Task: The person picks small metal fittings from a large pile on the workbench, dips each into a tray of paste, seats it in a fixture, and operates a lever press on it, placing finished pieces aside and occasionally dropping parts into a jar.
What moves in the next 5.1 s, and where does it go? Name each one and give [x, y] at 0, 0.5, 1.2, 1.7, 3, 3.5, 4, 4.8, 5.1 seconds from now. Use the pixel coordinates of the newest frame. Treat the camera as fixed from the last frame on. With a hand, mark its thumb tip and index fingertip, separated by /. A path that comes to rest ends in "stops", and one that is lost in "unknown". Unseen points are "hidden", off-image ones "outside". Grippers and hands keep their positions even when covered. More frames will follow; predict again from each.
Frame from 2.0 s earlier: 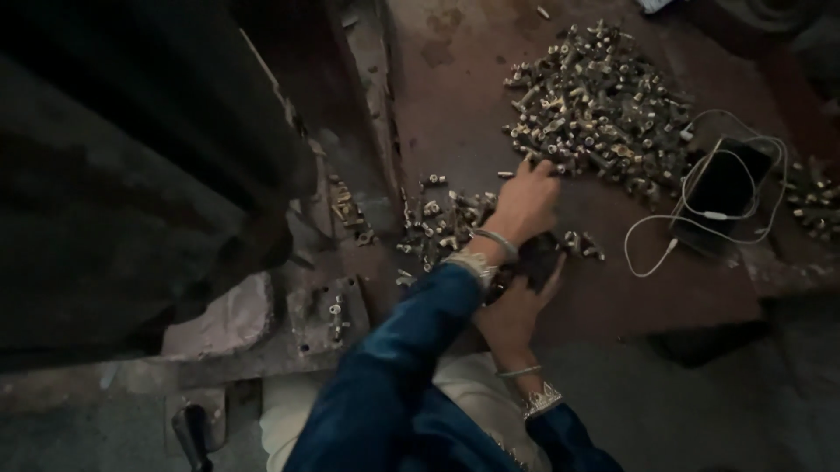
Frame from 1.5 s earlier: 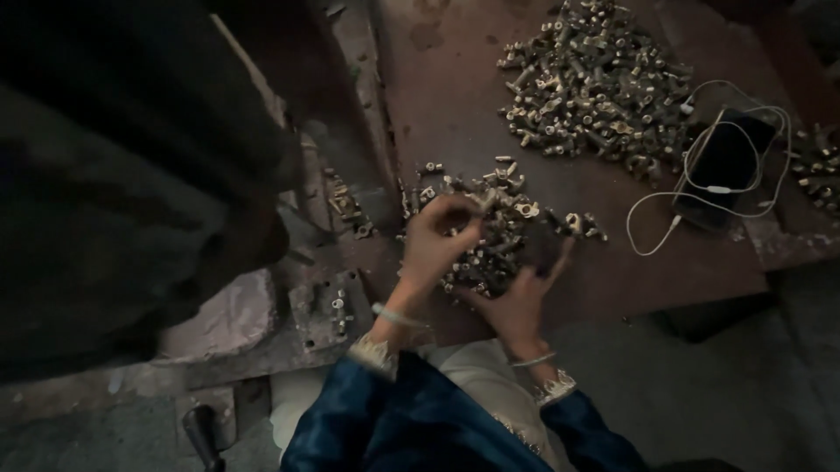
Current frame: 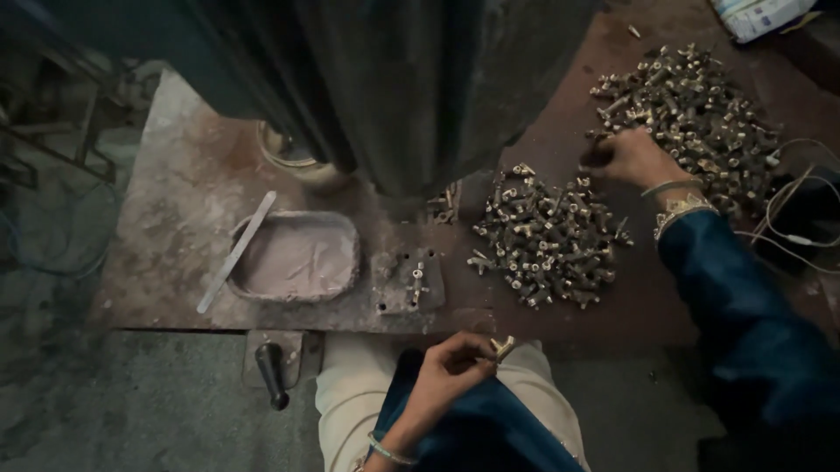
dark handheld block: [597, 156] [529, 153] [535, 132] [512, 168] [623, 150] [638, 105] [584, 127] [632, 128] [602, 167]
brass Y-shaped fitting: [503, 347] [483, 346] [485, 347] [491, 346] [499, 346] [496, 344] [499, 334] [502, 334] [505, 340]
left hand: [488, 365]/[490, 353] [469, 365]/[471, 357] [473, 368]/[473, 358] [476, 363]/[477, 353] [484, 361]/[486, 351] [483, 359]/[484, 351] [484, 349]/[486, 339] [489, 348]/[489, 339] [491, 349]/[493, 340]
right hand: [594, 174]/[592, 149] [524, 168]/[525, 149] [516, 153]/[520, 135] [518, 181]/[510, 163] [590, 183]/[613, 147] [612, 125]/[649, 98] [567, 155]/[587, 127] [609, 145]/[626, 135] [593, 169]/[615, 156]

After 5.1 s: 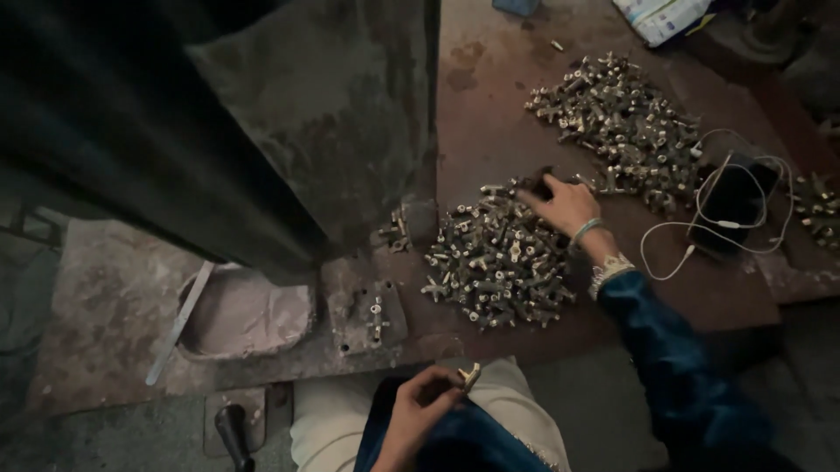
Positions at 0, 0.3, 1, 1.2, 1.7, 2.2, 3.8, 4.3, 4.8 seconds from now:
dark handheld block: [537, 185] [554, 192] [597, 179] [581, 183] [553, 182] [520, 178] [561, 280] [504, 324] [449, 365]
brass Y-shaped fitting: [469, 376] [475, 376] [466, 377] [465, 374] [465, 384] [462, 389] [574, 301] hidden hidden
left hand: [456, 389]/[457, 379] [463, 391]/[463, 386] [453, 393]/[455, 383] [451, 390]/[453, 380] [453, 403]/[456, 393] [450, 409]/[451, 399] [562, 347]/[560, 302] [519, 388]/[515, 360] [467, 420]/[463, 399]
right hand: [528, 189]/[548, 173] [528, 214]/[556, 189] [569, 182]/[595, 169] [557, 186]/[583, 172] [541, 190]/[545, 175] [508, 200]/[527, 170] [596, 275]/[565, 266] unknown

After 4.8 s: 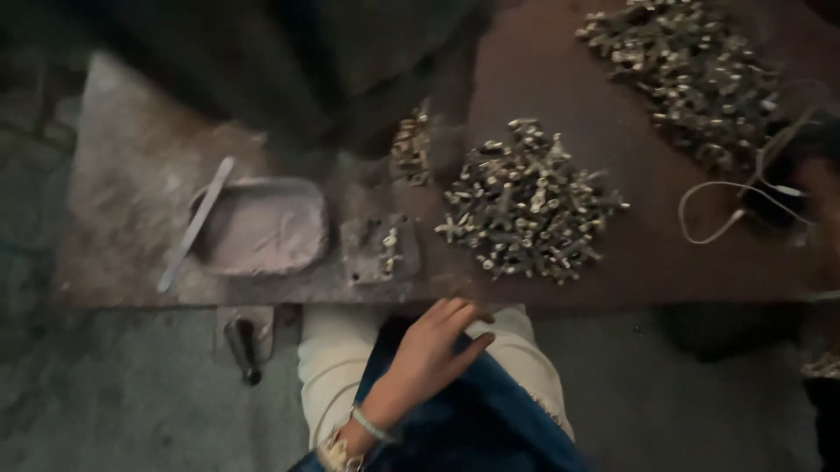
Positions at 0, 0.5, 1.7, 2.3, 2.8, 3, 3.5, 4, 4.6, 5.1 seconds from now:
dark handheld block: [470, 291] [413, 322] [425, 193] [420, 180] [408, 171] [405, 167] [406, 159] [404, 163] [412, 162] [435, 168]
cross-shaped metal fitting: [390, 249] [390, 249] [395, 189] [400, 163] [388, 164] [383, 164] [383, 166] [381, 168] [383, 169] [398, 169]
cross-shaped metal fitting: hidden hidden hidden hidden hidden hidden [421, 270] [362, 223] [383, 250] [383, 250]
small metal pin: hidden hidden hidden hidden hidden hidden hidden [416, 251] [347, 248] [286, 245]
left hand: [486, 341]/[484, 321] [333, 266]/[365, 268] [377, 218]/[352, 191] [379, 208]/[347, 170] [509, 197]/[487, 177] [473, 225]/[465, 210] [420, 284]/[422, 255] [386, 263]/[376, 229] [444, 263]/[438, 249] [283, 250]/[289, 236]

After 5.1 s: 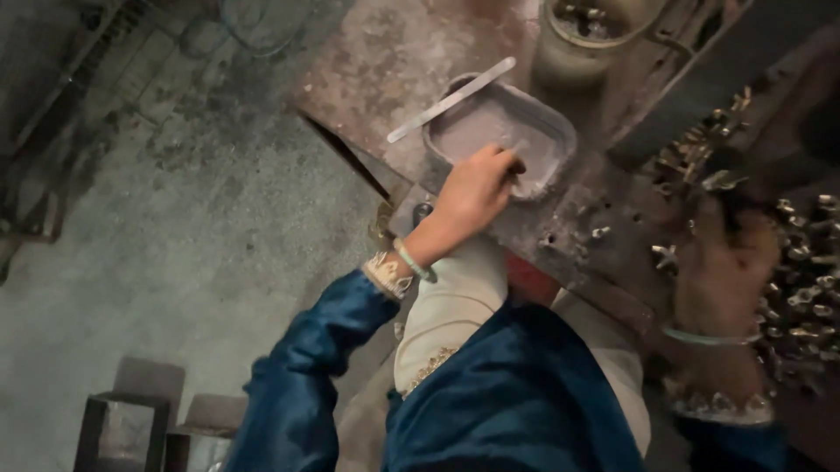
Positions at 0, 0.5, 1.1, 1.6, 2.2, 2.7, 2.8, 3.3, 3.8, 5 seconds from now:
dark handheld block: [730, 199] [751, 189] [721, 202] [712, 206] [726, 203] [715, 201] [715, 199] [659, 228] [644, 241] [665, 214]
cross-shaped metal fitting: [721, 181] [725, 169] [703, 178] [707, 187] [722, 183] [716, 178] [718, 172] [656, 209] [599, 13] hidden
cross-shaped metal fitting: [592, 237] [592, 237] [592, 237] [592, 237] [592, 237] [592, 237] [592, 237] hidden hidden [654, 192]
small metal pin: [514, 177] [535, 209] [560, 247] [579, 255] hidden hidden hidden hidden hidden hidden
left hand: [505, 178]/[519, 170] [524, 175]/[528, 174] [547, 259]/[550, 244] [573, 270]/[578, 253] [593, 224]/[592, 210] [573, 237]/[569, 206] [598, 226]/[596, 188] [597, 213]/[620, 184] [589, 139]/[592, 108] [679, 239]/[741, 229]
right hand: [709, 208]/[720, 204] [711, 198]/[713, 197] [687, 219]/[709, 207] [692, 203]/[690, 218] [702, 200]/[702, 195] [692, 198]/[687, 192] [689, 202]/[686, 189] [648, 233]/[646, 217] [628, 275]/[631, 248] [654, 219]/[666, 204]

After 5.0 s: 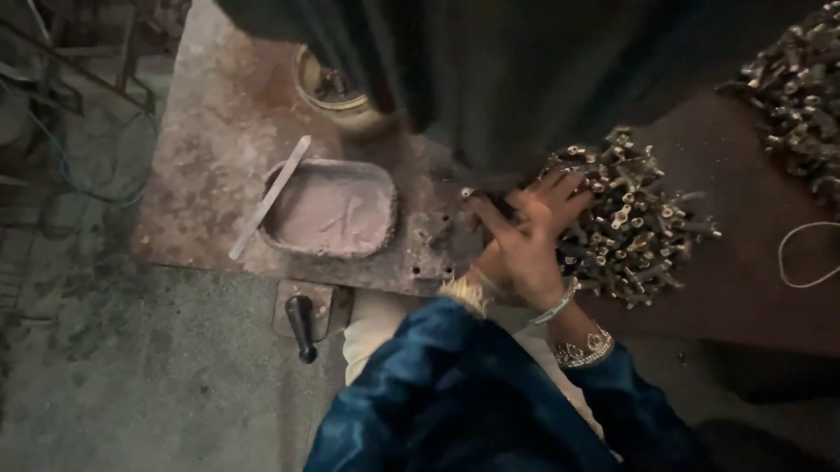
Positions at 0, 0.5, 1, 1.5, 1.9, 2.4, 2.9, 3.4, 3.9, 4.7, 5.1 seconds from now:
dark handheld block: [493, 203] [501, 164] [504, 162] [507, 175] [538, 173] [530, 188] [523, 186] [520, 182] [509, 191] [516, 204] [494, 265]
cross-shaped metal fitting: [467, 194] [478, 169] [485, 159] [490, 162] [524, 156] [521, 171] [512, 167] [506, 164] [495, 174] [488, 188] hidden
cross-shaped metal fitting: hidden [520, 263] [444, 229] [445, 260] [445, 260] [445, 260] [445, 260] [445, 260] [445, 260] [458, 258] [464, 257]
small metal pin: hidden hidden [500, 245] [424, 240] [360, 235] [381, 239] [430, 280] hidden hidden hidden hidden
left hand: [536, 205]/[571, 177] [501, 286]/[510, 257] [463, 269]/[463, 227] [505, 274]/[506, 254] [364, 240]/[368, 228] [376, 233]/[380, 222] [432, 288]/[427, 276] [450, 254]/[435, 240] [437, 252]/[431, 225] [446, 242]/[449, 212] [450, 256]/[447, 238]
right hand: [485, 212]/[492, 194] [494, 188]/[479, 177] [494, 183]/[482, 174] [490, 188]/[484, 177] [523, 185]/[541, 173] [514, 193]/[519, 194] [511, 190]/[523, 183] [506, 184]/[517, 170] [496, 191]/[495, 185] [501, 217]/[494, 201] [491, 266]/[493, 249]

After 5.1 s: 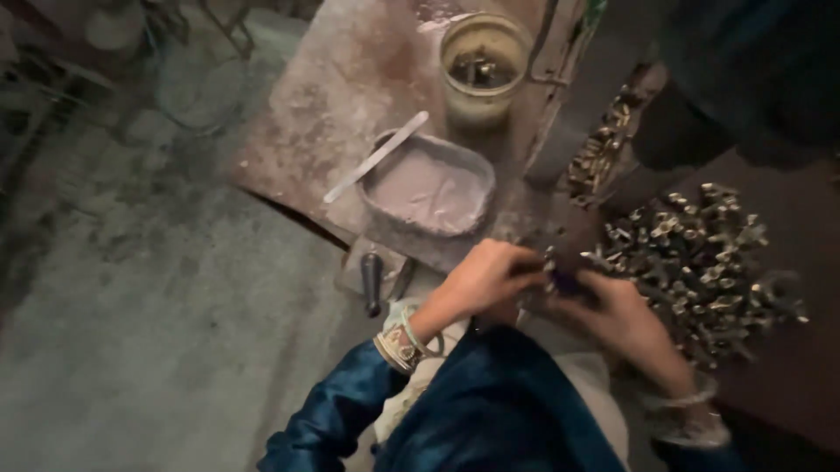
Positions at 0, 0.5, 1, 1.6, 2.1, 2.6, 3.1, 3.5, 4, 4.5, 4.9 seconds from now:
dark handheld block: [570, 283] [586, 245] [620, 214] [595, 234] [636, 185] [627, 197] [633, 216] [638, 223] [631, 209] [624, 208] [616, 221]
cross-shaped metal fitting: [547, 266] [566, 232] [606, 191] [556, 236] [611, 177] [602, 183] [618, 193] [627, 205] [618, 190] [613, 191] [603, 200]
cross-shaped metal fitting: hidden hidden hidden hidden [574, 255] [547, 264] stops
small metal pin: hidden hidden hidden hidden hidden hidden hidden [468, 230] [490, 234] [526, 276] hidden
left hand: [539, 260]/[539, 242] [554, 240]/[556, 218] [556, 224]/[567, 199] [595, 286]/[595, 276] [568, 297]/[603, 269] [589, 304]/[596, 284] [478, 266]/[490, 247] [458, 230]/[461, 229] [479, 246]/[482, 234] [527, 286]/[521, 269] [526, 251]/[527, 233]
right hand: [568, 283]/[572, 268] [569, 252]/[574, 234] [599, 212]/[597, 201] [588, 235]/[590, 220] [613, 205]/[600, 192] [606, 204]/[597, 193] [612, 218]/[633, 216] [620, 226]/[619, 220] [617, 212]/[630, 207] [607, 217]/[620, 211] [600, 215]/[599, 216]

